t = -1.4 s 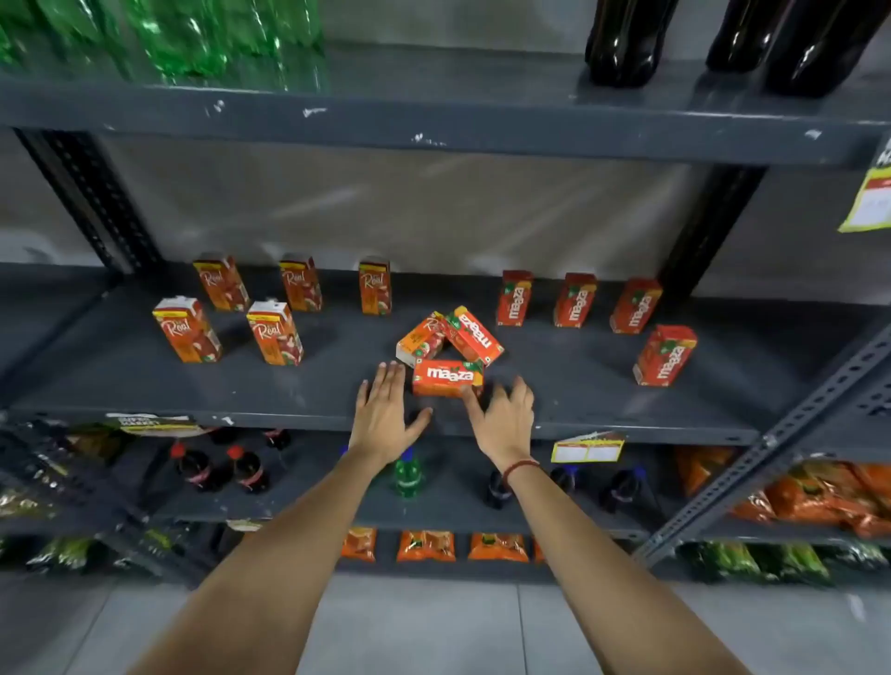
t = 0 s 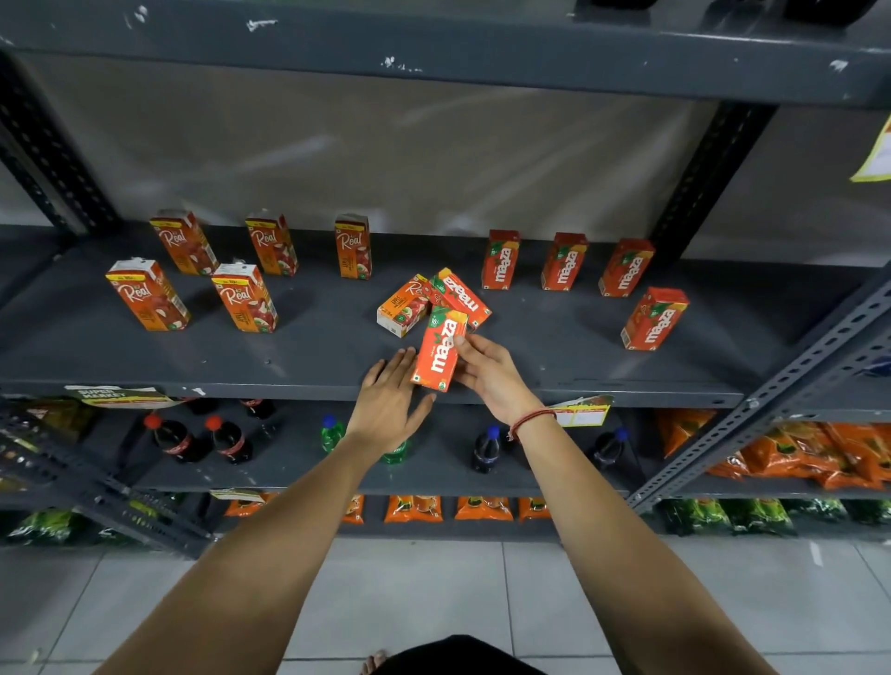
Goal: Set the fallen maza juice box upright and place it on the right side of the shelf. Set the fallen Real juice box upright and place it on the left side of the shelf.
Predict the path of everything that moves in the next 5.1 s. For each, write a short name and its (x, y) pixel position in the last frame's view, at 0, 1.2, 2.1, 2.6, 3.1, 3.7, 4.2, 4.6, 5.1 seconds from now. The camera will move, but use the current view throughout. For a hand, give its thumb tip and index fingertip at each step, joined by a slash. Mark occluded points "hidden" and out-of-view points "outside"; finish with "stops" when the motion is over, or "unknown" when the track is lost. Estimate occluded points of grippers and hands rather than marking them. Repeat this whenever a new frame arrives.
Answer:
red Maaza juice box: (440, 349) (578, 312) stops
red Maaza juice box: (461, 296) (461, 296) (454, 306) (449, 319) (453, 318) (510, 314) stops
left hand: (431, 392)/(417, 357) (442, 384)/(421, 351) (447, 389)/(425, 336) (448, 392)/(423, 339) (447, 390)/(423, 339) (448, 389)/(424, 337) (447, 388)/(423, 337) (391, 370)/(381, 343) (353, 360)/(338, 331)
right hand: (453, 340)/(447, 334) (594, 340)/(599, 325) (453, 338)/(461, 324) (439, 357)/(454, 335) (442, 356)/(459, 333) (491, 345)/(508, 319) (515, 353)/(527, 342) (427, 335)/(440, 338) (375, 297)/(423, 309)

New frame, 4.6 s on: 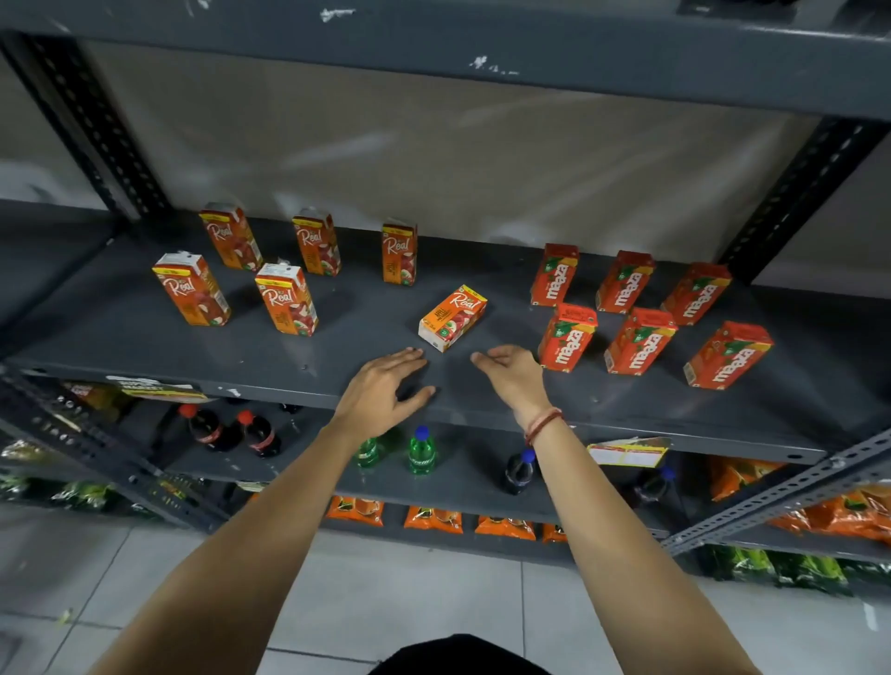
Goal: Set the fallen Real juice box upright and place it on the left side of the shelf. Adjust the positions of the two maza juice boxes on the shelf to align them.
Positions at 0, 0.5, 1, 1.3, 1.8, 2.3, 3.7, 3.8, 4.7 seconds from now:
orange Real juice box: (452, 317) (450, 313) (420, 312) (430, 322) (431, 320) (401, 313) (377, 309) stops
left hand: (431, 387)/(422, 356) (392, 373)/(378, 339) (392, 373)/(379, 340) (392, 374)/(380, 342) (392, 375)/(379, 344) (372, 373)/(353, 350) (361, 364)/(355, 351) (391, 366)/(390, 352) (576, 361)/(537, 352)
right hand: (472, 353)/(485, 356) (419, 307)/(467, 322) (405, 335)/(428, 337) (409, 358)/(428, 346) (412, 358)/(428, 343) (375, 341)/(399, 315) (412, 354)/(424, 335) (459, 366)/(463, 358) (613, 362)/(643, 364)

